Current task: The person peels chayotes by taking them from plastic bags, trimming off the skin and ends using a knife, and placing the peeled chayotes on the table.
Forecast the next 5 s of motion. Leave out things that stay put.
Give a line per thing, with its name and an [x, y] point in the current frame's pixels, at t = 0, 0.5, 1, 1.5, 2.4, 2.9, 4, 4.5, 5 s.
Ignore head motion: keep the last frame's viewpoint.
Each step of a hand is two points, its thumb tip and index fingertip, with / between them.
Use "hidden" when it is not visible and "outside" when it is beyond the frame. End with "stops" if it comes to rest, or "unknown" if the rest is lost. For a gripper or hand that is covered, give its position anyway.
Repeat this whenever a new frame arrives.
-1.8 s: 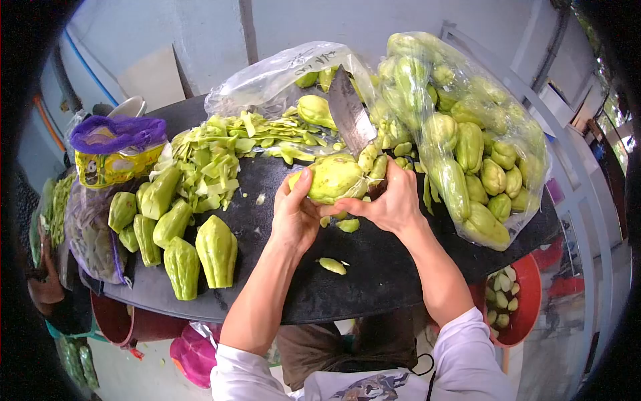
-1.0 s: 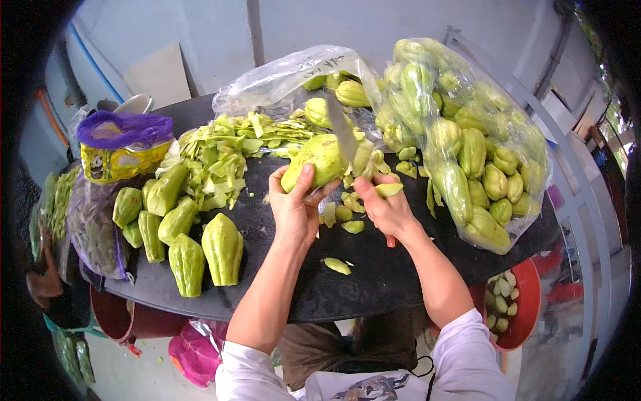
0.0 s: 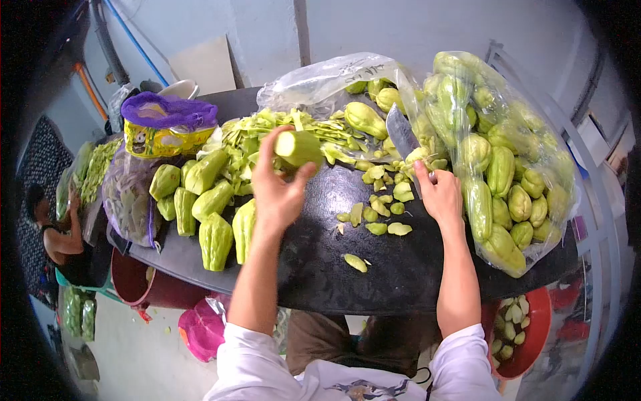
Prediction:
large knife with red handle: [404, 135] [398, 166] [408, 154] [435, 152] [437, 146] [434, 143] [431, 141] [438, 139] [428, 134]
green chayote: [299, 150] [281, 173] [267, 191] stops
green chayote: hidden hidden hidden hidden hidden hidden hidden [376, 98] [352, 155]
clear plastic bag with black writing: [339, 90] [339, 90] [339, 90] [344, 88] [343, 89] [338, 90] [340, 86] [348, 79] [344, 94]
left hand: [313, 166]/[292, 129] [225, 181]/[249, 162] [294, 154]/[309, 133] [393, 93]/[394, 83] [389, 93]/[387, 87] [384, 96]/[382, 91] [384, 107]/[382, 100] [382, 99]/[377, 102] [334, 129]/[360, 134]
right hand: [417, 163]/[426, 185] [420, 165]/[427, 194] [426, 171]/[432, 188] [442, 185]/[450, 178] [448, 182]/[456, 178] [448, 186]/[455, 181] [441, 179]/[451, 174] [444, 176]/[453, 172] [411, 175]/[428, 174]

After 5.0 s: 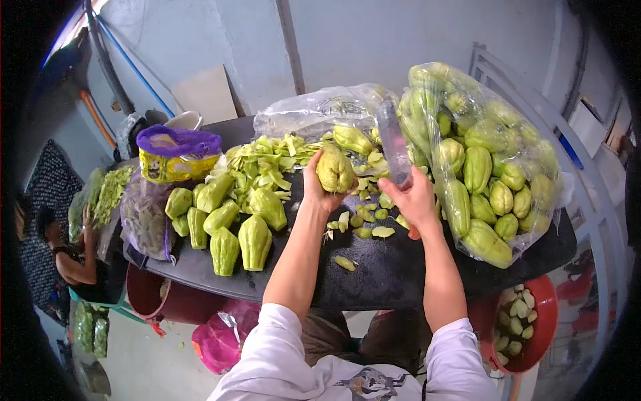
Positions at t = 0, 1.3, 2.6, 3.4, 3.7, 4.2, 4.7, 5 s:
large knife with red handle: [394, 145] [347, 165] [365, 146] [377, 149] [371, 148] [375, 148] [373, 149] [366, 148]
green chayote: [335, 170] [343, 199] [353, 182] [332, 181] [350, 183] stops
left hand: [316, 150]/[340, 152] [334, 172]/[354, 176] [332, 168]/[349, 167] [305, 168]/[331, 164] [321, 169]/[342, 168] unknown
right hand: [381, 182]/[398, 180] [341, 221]/[371, 199] [366, 189]/[372, 191] [380, 178]/[394, 191] [354, 202]/[380, 185] [354, 203]/[385, 182] [356, 204]/[386, 184] [354, 203]/[385, 193]

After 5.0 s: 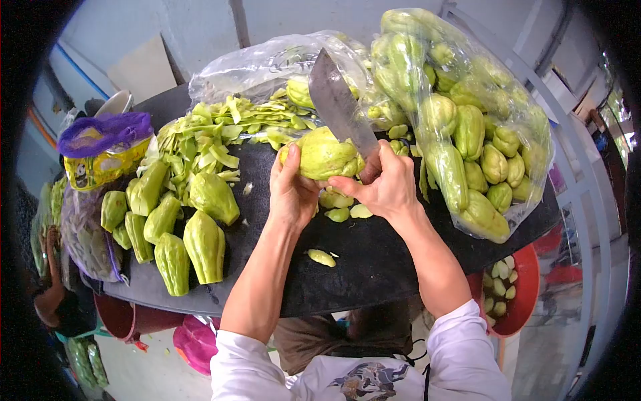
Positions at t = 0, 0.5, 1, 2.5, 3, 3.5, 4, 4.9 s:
large knife with red handle: [340, 105] [312, 126] [322, 111] [356, 105] [358, 108] [342, 116] [318, 128] [337, 115]
left hand: [289, 143]/[306, 135] [291, 144]/[308, 137] [290, 146]/[293, 146] [324, 175]/[317, 136] [323, 178]/[319, 137] [325, 176]/[323, 139] [319, 173]/[312, 141] [314, 169]/[304, 133]
right hand: [329, 184]/[369, 165] [330, 176]/[369, 169] [334, 167]/[357, 172] [368, 140]/[386, 164] [350, 161]/[366, 160] [327, 187]/[361, 164] [319, 186]/[359, 181] [328, 187]/[366, 173]

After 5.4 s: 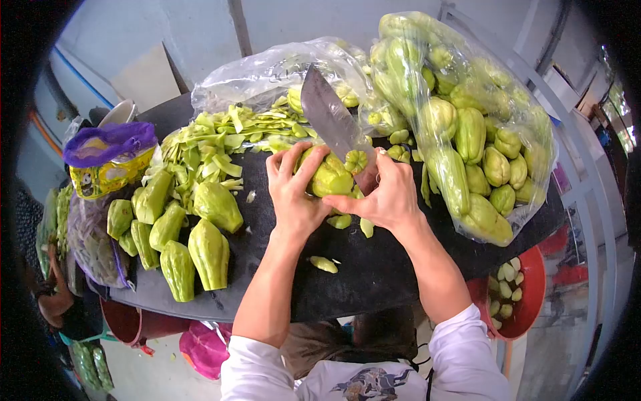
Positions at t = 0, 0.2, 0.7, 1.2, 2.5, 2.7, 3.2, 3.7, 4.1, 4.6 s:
large knife with red handle: [334, 120] [334, 121] [324, 133] [313, 139] [373, 105] [374, 101] [392, 95] [401, 88] [410, 88] [409, 87]
green chayote: [329, 174] [326, 173] [325, 174] [326, 180] [137, 160] [144, 167] [140, 172] stops
clear plastic bag with black writing: [283, 77] [283, 77] [283, 77] [283, 77] [283, 77] [283, 77] [283, 77] [290, 65] [285, 71] [288, 74]
left hand: [329, 184]/[321, 148] [325, 184]/[317, 147] [320, 184]/[313, 147] [329, 184]/[320, 156] [133, 176]/[128, 146] [137, 182]/[136, 156] [325, 93]/[330, 72] [348, 85]/[343, 74] [371, 104]/[365, 99] [391, 99]/[381, 92]
right hand: [325, 203]/[368, 175] [323, 204]/[366, 178] [323, 198]/[361, 177] [322, 193]/[354, 176] [364, 151]/[379, 153] [380, 138]/[389, 151] [393, 138]/[401, 138] [401, 134]/[413, 135] [405, 130]/[416, 134] [406, 131]/[416, 135]

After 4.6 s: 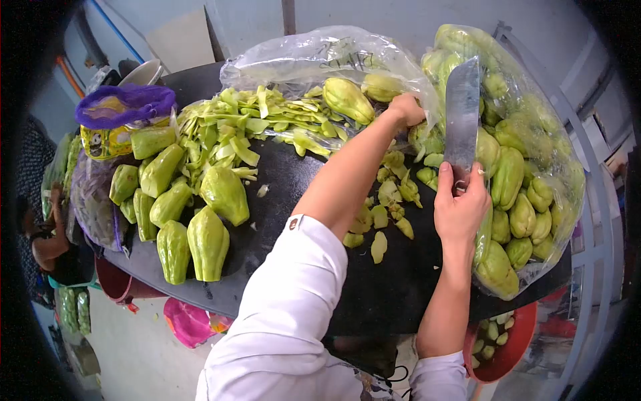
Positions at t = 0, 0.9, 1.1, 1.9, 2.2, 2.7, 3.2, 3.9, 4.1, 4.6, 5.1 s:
large knife with red handle: [462, 115] [457, 113] [457, 115] [413, 126] [394, 137] [392, 147] [399, 147] [394, 146] [396, 145] [375, 149] [372, 141]
green chayote: hidden hidden hidden [345, 157] [315, 163] [337, 199] [338, 201] [341, 204] [340, 204] [335, 203] [333, 191]
left hand: [433, 116]/[424, 105] [420, 110]/[417, 102] [414, 108]/[409, 101] [342, 203]/[351, 122] [311, 190]/[309, 132] [310, 226]/[335, 159] [318, 236]/[335, 159] [319, 240]/[340, 160] [317, 241]/[338, 159] [315, 245]/[332, 155] [329, 229]/[325, 149]
right hand: [447, 164]/[455, 170] [448, 165]/[459, 174] [448, 166]/[459, 173] [398, 182]/[415, 192] [365, 205]/[395, 197] [350, 243]/[383, 187] [350, 243]/[385, 189] [348, 245]/[383, 202] [346, 247]/[383, 207] [345, 242]/[371, 211] [363, 215]/[373, 204]

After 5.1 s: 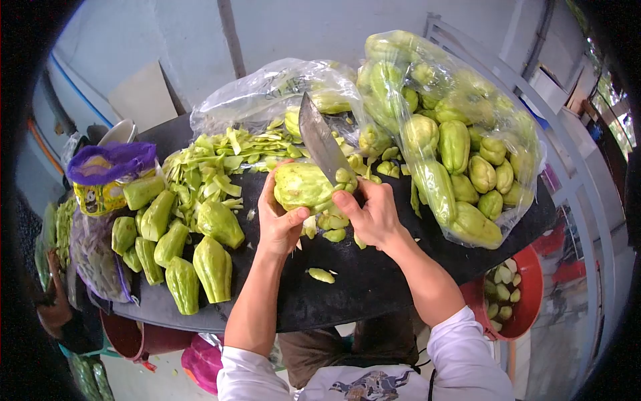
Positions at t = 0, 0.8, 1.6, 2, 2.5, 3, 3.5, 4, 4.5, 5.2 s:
large knife with red handle: [324, 143] [342, 152] [335, 142] [304, 165] [310, 160] [304, 170] [300, 175] [279, 191] [275, 199] [303, 154]
green chayote: [306, 187] [280, 172] [287, 191] [291, 203] [301, 207] [298, 211] [296, 213] [307, 213] [310, 206] [279, 189]
left hand: [308, 212]/[293, 160] [262, 184]/[272, 159] [257, 177]/[297, 169] [268, 184]/[299, 175] [282, 185]/[313, 179] [277, 187]/[307, 180] [274, 185]/[306, 178] [283, 189]/[313, 187] [282, 186]/[310, 183] [257, 184]/[281, 171]
right hand: [330, 196]/[340, 194] [361, 165]/[366, 205] [324, 206]/[343, 184] [301, 239]/[332, 199] [305, 240]/[341, 197] [305, 242]/[342, 194] [304, 240]/[340, 198] [300, 240]/[336, 203] [301, 237]/[335, 208] [329, 192]/[343, 198]

